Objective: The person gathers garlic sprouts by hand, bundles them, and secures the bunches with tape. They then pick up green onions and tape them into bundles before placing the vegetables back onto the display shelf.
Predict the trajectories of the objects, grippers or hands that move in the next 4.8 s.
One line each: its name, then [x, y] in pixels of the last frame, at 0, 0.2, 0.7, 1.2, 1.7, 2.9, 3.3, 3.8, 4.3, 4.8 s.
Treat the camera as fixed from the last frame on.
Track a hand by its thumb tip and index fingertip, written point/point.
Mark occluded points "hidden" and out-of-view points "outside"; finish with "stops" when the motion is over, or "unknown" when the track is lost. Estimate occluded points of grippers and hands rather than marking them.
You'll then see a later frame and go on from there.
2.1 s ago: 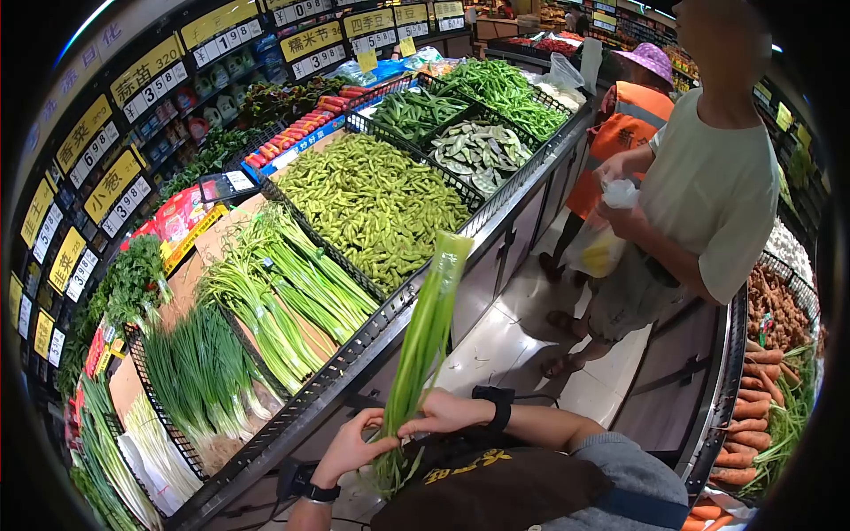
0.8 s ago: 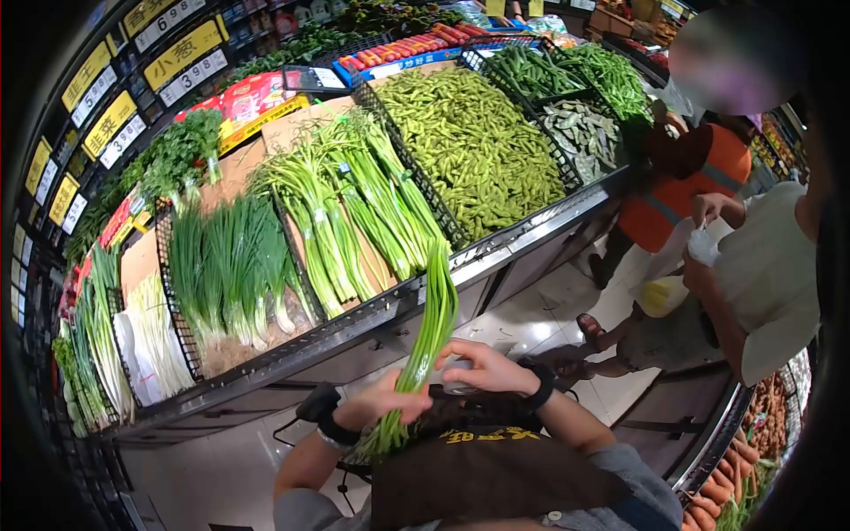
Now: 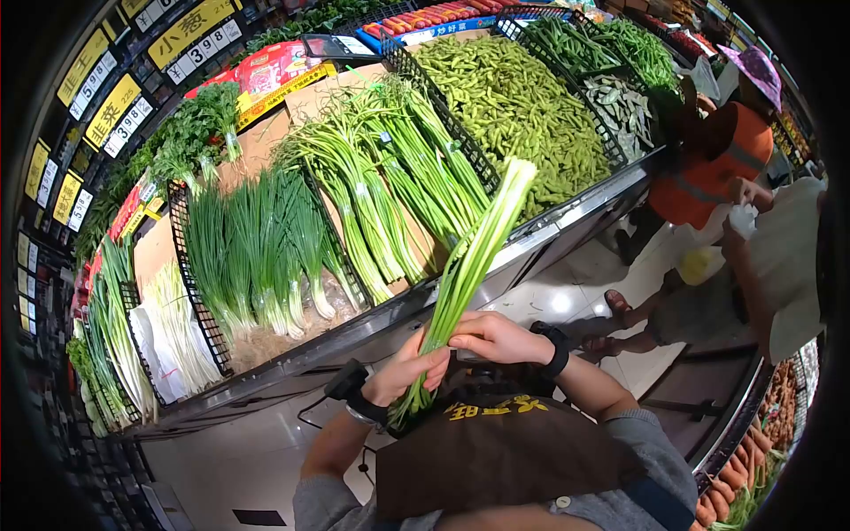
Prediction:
taped garlic sprout bunch: [458, 289] [494, 283] [348, 165] [369, 203] stops
garlic sprout bunch: [414, 189] [414, 189] [414, 189] [414, 189] [403, 183] [371, 179] [398, 200] [552, 346] [545, 358] [521, 364]
roll of clear tape: [547, 300] [550, 285] [556, 253] [554, 140] stops
left hand: [449, 351]/[454, 329] [411, 373]/[428, 319] [334, 129]/[350, 121] [433, 152]/[394, 157] [398, 157]/[399, 157] [365, 149]/[372, 151] [419, 235]/[412, 229] [545, 338]/[551, 308] [533, 325]/[538, 307] [519, 331]/[516, 330]
right hand: [454, 344]/[448, 339] [477, 299]/[472, 297] [555, 228]/[547, 231] [546, 162]/[538, 136] [513, 138]/[507, 119] [441, 241]/[444, 240] [462, 367]/[461, 331] [548, 379]/[548, 372] [552, 401]/[551, 396] [520, 385]/[519, 380]

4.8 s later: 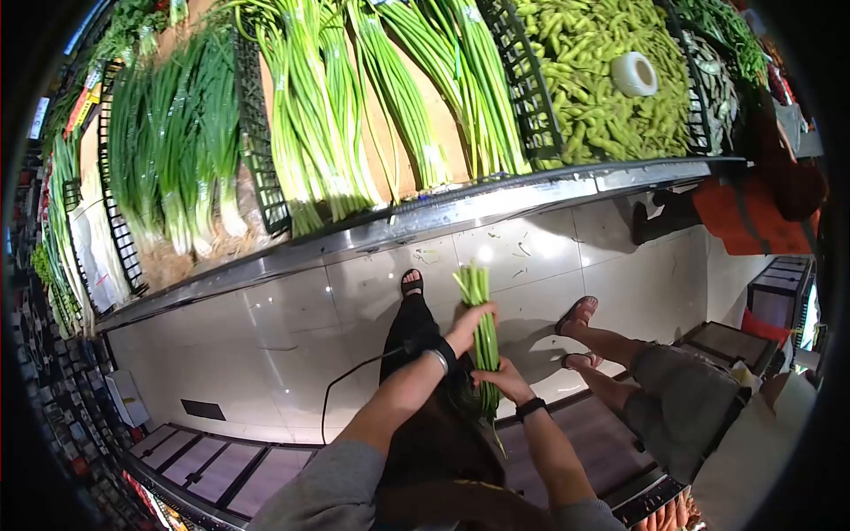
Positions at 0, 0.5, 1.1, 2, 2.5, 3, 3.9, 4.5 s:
garlic sprout bunch: [485, 345] [461, 315] [455, 325] [270, 342] [278, 359] [255, 431] [238, 397] [247, 419]
loose garlic sprout bunch: [487, 80] [487, 80] [487, 80] [487, 80] [487, 80] [474, 37] [463, 29] [473, 53]
left hand: [496, 305]/[492, 301] [469, 245]/[467, 246] [469, 278]/[465, 272] [227, 301]/[220, 298] [234, 370]/[213, 335] [199, 458]/[199, 452] [178, 404]/[176, 399] [194, 431]/[192, 426]
right hand: [474, 375]/[476, 366] [443, 300]/[445, 291] [438, 320]/[443, 310] [377, 156]/[369, 146] [326, 208]/[316, 191] [410, 48]/[451, 35] [442, 21]/[442, 23] [458, 89]/[462, 58]

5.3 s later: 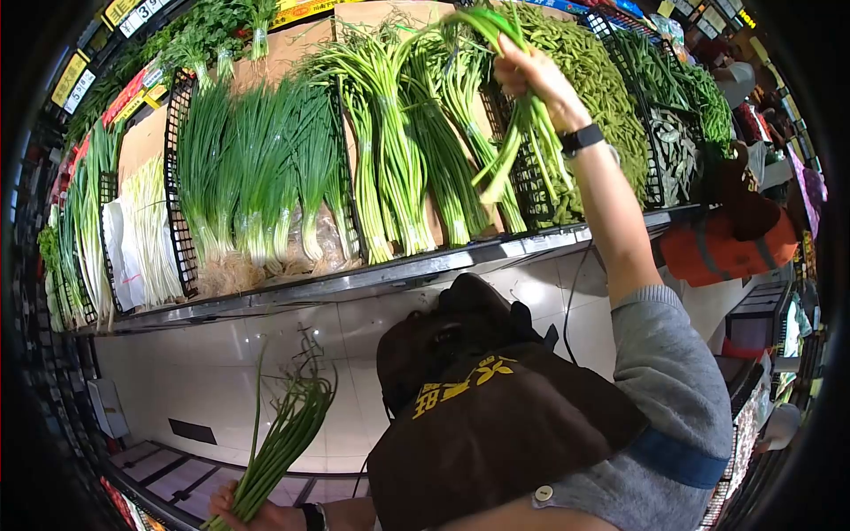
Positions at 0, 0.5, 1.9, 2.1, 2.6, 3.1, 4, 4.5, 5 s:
garlic sprout bunch: [276, 451] [298, 452] [336, 308] [402, 270] [560, 315] [569, 356] [537, 358] [499, 319] [511, 346]
loose garlic sprout bunch: [523, 96] [475, 140] [482, 163] [475, 158] stops
left hand: [227, 516]/[213, 505] [238, 488]/[240, 487] [333, 257]/[332, 247] [414, 216]/[408, 205] [587, 290]/[585, 284] [594, 321]/[589, 311] [537, 321]/[536, 324] [506, 288]/[500, 283] [531, 337]/[525, 335]
right hand: [499, 48]/[507, 61] [463, 142]/[474, 133] [463, 141]/[482, 117] [388, 316]/[385, 247] [537, 335]/[546, 305] [578, 350]/[579, 349] [532, 375]/[539, 357] [492, 324]/[495, 312] [494, 358]/[500, 345]

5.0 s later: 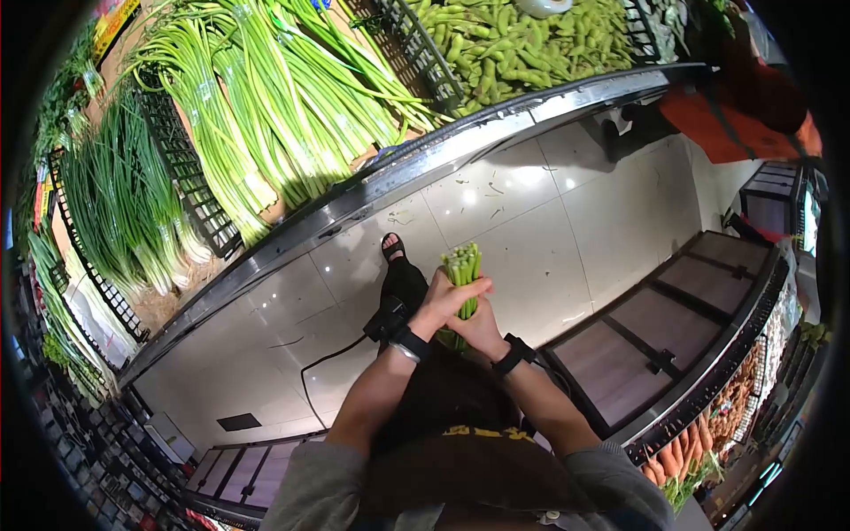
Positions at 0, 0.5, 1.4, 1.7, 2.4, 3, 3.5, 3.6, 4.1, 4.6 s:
garlic sprout bunch: [462, 295] [476, 397] [277, 380] [312, 349] [485, 279] [464, 337] [580, 422] [588, 506] [534, 475] [566, 523]
roll of clear tape: [545, 4] [545, 4] outside [538, 64] [571, 330] [534, 301] hidden hidden hidden hidden
left hand: [486, 282]/[479, 277] [513, 401]/[509, 378] [287, 341]/[280, 347] [350, 317]/[335, 285] [542, 270]/[538, 255] [541, 317]/[584, 280] [565, 413]/[585, 385] [551, 518]/[565, 493] [484, 456]/[518, 405] [549, 511]/[555, 493]
right hand: [443, 314]/[451, 292] [487, 404]/[504, 369] [563, 20]/outside [561, 56]/[559, 13] [592, 324]/[586, 319] [551, 293]/[556, 289] [612, 431]/[647, 391] [609, 501]/[661, 491] [570, 528]/[578, 512] outside/[625, 529]

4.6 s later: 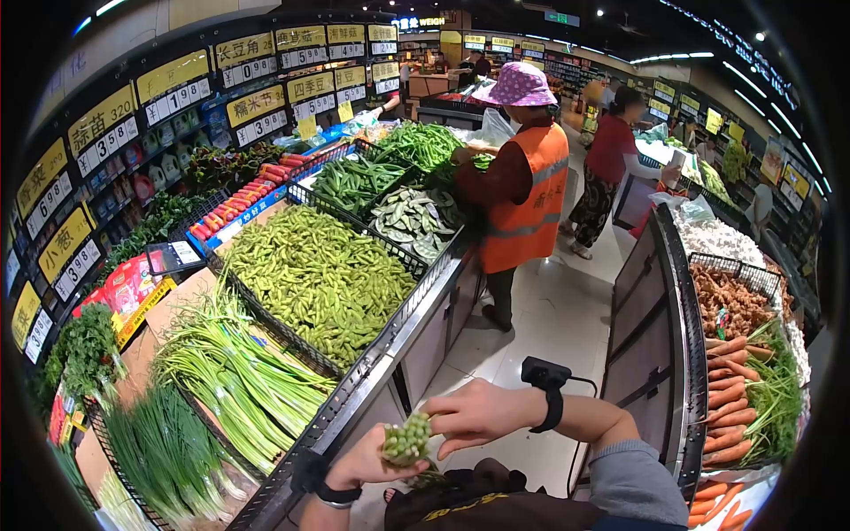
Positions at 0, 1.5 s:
garlic sprout bunch: [412, 449] [409, 470]
left hand: [426, 464]/[421, 455] [416, 499]/[409, 482]
right hand: [446, 458]/[435, 429] [426, 427]/[426, 418]

